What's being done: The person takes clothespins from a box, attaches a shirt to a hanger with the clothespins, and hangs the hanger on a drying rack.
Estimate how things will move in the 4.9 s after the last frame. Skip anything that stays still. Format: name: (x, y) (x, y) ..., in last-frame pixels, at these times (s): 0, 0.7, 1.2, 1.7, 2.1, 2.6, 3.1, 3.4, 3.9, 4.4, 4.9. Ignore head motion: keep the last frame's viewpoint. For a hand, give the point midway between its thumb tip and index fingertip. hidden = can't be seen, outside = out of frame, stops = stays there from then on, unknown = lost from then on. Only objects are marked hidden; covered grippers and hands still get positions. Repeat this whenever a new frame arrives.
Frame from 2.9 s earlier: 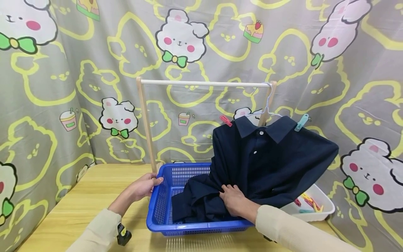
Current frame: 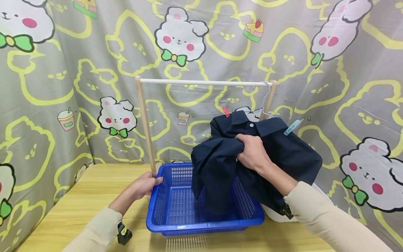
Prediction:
blue plastic basket: (203, 199) (195, 200) (181, 204) (166, 202) (157, 203) (150, 204) (147, 204) stops
navy button-up shirt: (255, 160) (259, 159) (261, 158) (263, 158) (264, 159) (265, 160) (266, 160) (267, 160) (269, 160) stops
left hand: (161, 182) (152, 183) (139, 185) (123, 185) (113, 186) (108, 186) (106, 187) stops
right hand: (236, 147) (244, 144) (248, 143) (249, 144) (249, 148) (253, 147) (254, 148) (256, 147) (258, 147) (259, 148) (250, 163)

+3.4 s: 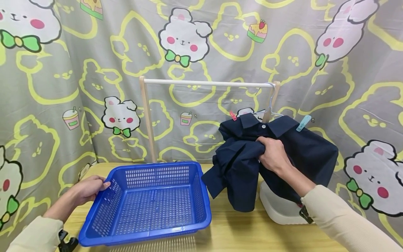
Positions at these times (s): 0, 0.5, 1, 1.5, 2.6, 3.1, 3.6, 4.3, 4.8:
blue plastic basket: (149, 204) (149, 204) (148, 204) (149, 203) (150, 203) (149, 203) (150, 204) (158, 202) hidden
navy button-up shirt: (270, 161) (272, 161) (274, 161) (272, 164) (273, 169) (273, 171) (273, 171) (274, 172) hidden
left hand: (108, 187) (108, 187) (109, 187) (108, 187) (109, 187) (109, 187) (109, 187) (117, 184) unknown
right hand: (259, 149) (261, 148) (262, 149) (253, 164) (245, 188) (246, 195) stops

